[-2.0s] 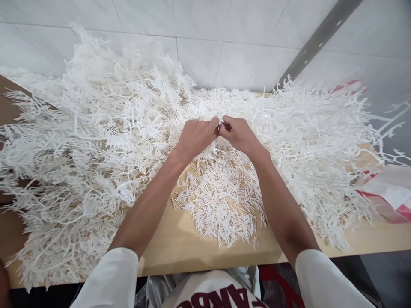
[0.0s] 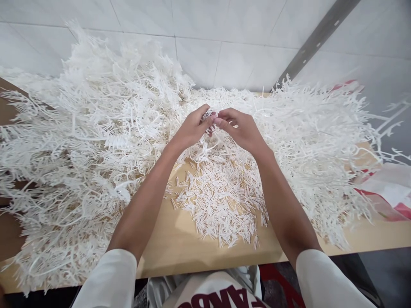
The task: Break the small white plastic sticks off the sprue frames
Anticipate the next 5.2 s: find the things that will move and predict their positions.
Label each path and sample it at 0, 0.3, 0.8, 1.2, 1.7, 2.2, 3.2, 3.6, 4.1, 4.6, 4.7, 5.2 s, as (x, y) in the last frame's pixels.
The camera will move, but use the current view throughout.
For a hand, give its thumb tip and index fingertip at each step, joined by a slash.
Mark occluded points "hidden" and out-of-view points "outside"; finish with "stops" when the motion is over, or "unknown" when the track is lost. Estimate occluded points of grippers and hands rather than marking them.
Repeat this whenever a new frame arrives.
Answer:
white plastic sprue frame with sticks: (205, 139) (205, 140) (207, 145) (197, 141) (204, 141) (202, 147) (204, 143) stops
left hand: (220, 114)/(212, 121) (220, 116)/(212, 122) (215, 125)/(212, 129) (208, 114)/(204, 121) (216, 115)/(207, 122) (214, 127)/(206, 131) (211, 111)/(207, 118) (216, 115)/(204, 124) (219, 118)/(214, 116) (222, 124)/(213, 111) (219, 122)/(212, 113) (221, 123)/(217, 121)
right hand: (216, 119)/(216, 121) (214, 124)/(218, 131) (220, 137)/(227, 140) (215, 130)/(228, 140) (212, 120)/(213, 129) (212, 138)/(220, 142) (213, 125)/(211, 136) (201, 145)/(217, 154) (226, 116)/(232, 121) (220, 116)/(219, 120) (221, 115)/(220, 120) (217, 119)/(217, 119)

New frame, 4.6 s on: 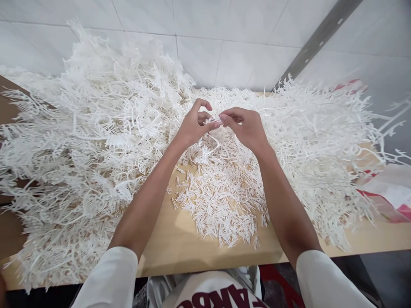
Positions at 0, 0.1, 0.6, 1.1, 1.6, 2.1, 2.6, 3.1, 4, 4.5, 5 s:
left hand: (222, 124)/(214, 110) (220, 122)/(213, 113) (222, 122)/(218, 121) (220, 123)/(218, 124) (209, 114)/(204, 118) (221, 121)/(217, 124) (217, 124)/(211, 129) (214, 119)/(208, 113) (212, 118)/(208, 119) (214, 107)/(211, 110) (220, 114)/(215, 111)
right hand: (221, 116)/(220, 119) (222, 115)/(220, 119) (218, 118)/(217, 119) (219, 124)/(222, 125) (215, 128)/(206, 118) (215, 119)/(214, 118) (217, 122)/(231, 131) (217, 120)/(224, 121) (219, 118)/(222, 119) (215, 123)/(218, 123) (231, 107)/(223, 110)

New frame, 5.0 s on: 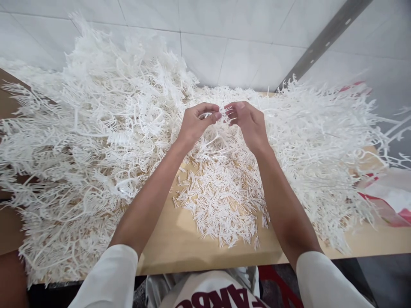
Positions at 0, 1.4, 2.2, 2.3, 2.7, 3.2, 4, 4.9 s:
white plastic sprue frame with sticks: (214, 137) (213, 144) (201, 144) (206, 142) (212, 145) (211, 147) (213, 144) (217, 149)
left hand: (224, 113)/(219, 111) (228, 119)/(221, 119) (209, 120)/(208, 122) (211, 119)/(209, 119) (218, 123)/(214, 123) (216, 130)/(213, 129) (219, 125)/(215, 122) (227, 127)/(219, 118)
right hand: (236, 107)/(227, 109) (225, 117)/(221, 112) (217, 121)/(225, 134) (219, 117)/(227, 128) (215, 124)/(215, 124) (217, 128)/(219, 133) (217, 126)/(217, 127) (225, 131)/(231, 135)

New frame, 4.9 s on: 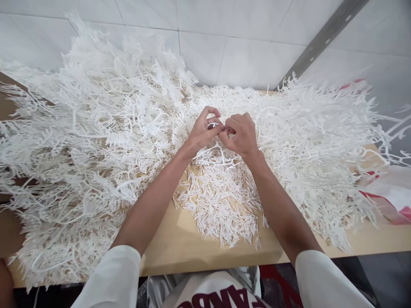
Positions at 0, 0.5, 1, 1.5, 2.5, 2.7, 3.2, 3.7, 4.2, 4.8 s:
white plastic sprue frame with sticks: (216, 149) (217, 143) (217, 142) (215, 142) (221, 135) (220, 131) (206, 126) (220, 116) (210, 116) (210, 110)
left hand: (227, 127)/(219, 117) (223, 114)/(213, 110) (225, 119)/(221, 119) (224, 116)/(220, 118) (211, 112)/(207, 112) (207, 104)/(206, 104) (184, 91)/(186, 92) (199, 80)/(207, 100) (204, 88)/(205, 101) (189, 80)/(197, 96)
right hand: (225, 130)/(231, 134) (234, 112)/(230, 117) (221, 118)/(226, 123) (238, 101)/(229, 117) (236, 105)/(236, 101) (233, 105)/(231, 103) (222, 132)/(218, 118) (235, 104)/(235, 100) (216, 130)/(216, 116) (218, 123)/(223, 102)

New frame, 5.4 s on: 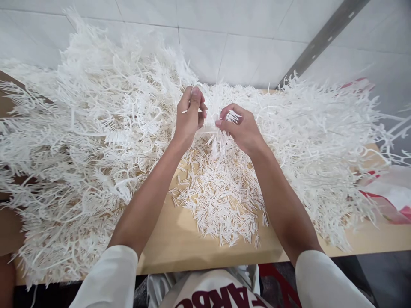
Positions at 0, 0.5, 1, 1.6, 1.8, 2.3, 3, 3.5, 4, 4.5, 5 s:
white plastic sprue frame with sticks: (216, 127) (225, 120) (211, 122) (218, 123) (222, 127) (225, 122) (227, 127) (221, 125) (219, 133) (208, 132) (217, 135)
left hand: (202, 82)/(205, 101) (234, 115)/(228, 111) (197, 78)/(198, 94) (195, 92)/(189, 89) (209, 87)/(210, 86) (223, 111)/(222, 108) (223, 116)/(223, 111) (226, 113)/(220, 113) (219, 124)/(219, 125) (212, 114)/(210, 116) (218, 123)/(216, 126)
right hand: (215, 123)/(219, 118) (220, 112)/(227, 106) (221, 112)/(222, 116) (235, 102)/(235, 104) (230, 104)/(230, 109) (226, 107)/(222, 108) (223, 111)/(223, 105) (239, 100)/(226, 102) (219, 120)/(225, 127) (222, 114)/(220, 116) (220, 122)/(220, 129)

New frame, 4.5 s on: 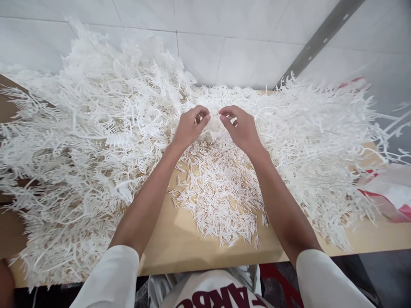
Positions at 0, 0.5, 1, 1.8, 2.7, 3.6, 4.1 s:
white plastic sprue frame with sticks: (207, 133) (216, 136) (202, 135) (212, 136) (210, 135) (218, 130) (237, 127)
left hand: (210, 116)/(209, 118) (217, 124)/(214, 127) (206, 118)/(205, 120) (220, 121)/(216, 125) (215, 115)/(211, 120) (219, 118)/(213, 124) (220, 116)/(215, 126)
right hand: (219, 115)/(218, 117) (218, 123)/(218, 130) (219, 129)/(224, 134) (216, 124)/(220, 128) (214, 124)/(216, 130) (223, 112)/(220, 117) (256, 97)/(245, 113)

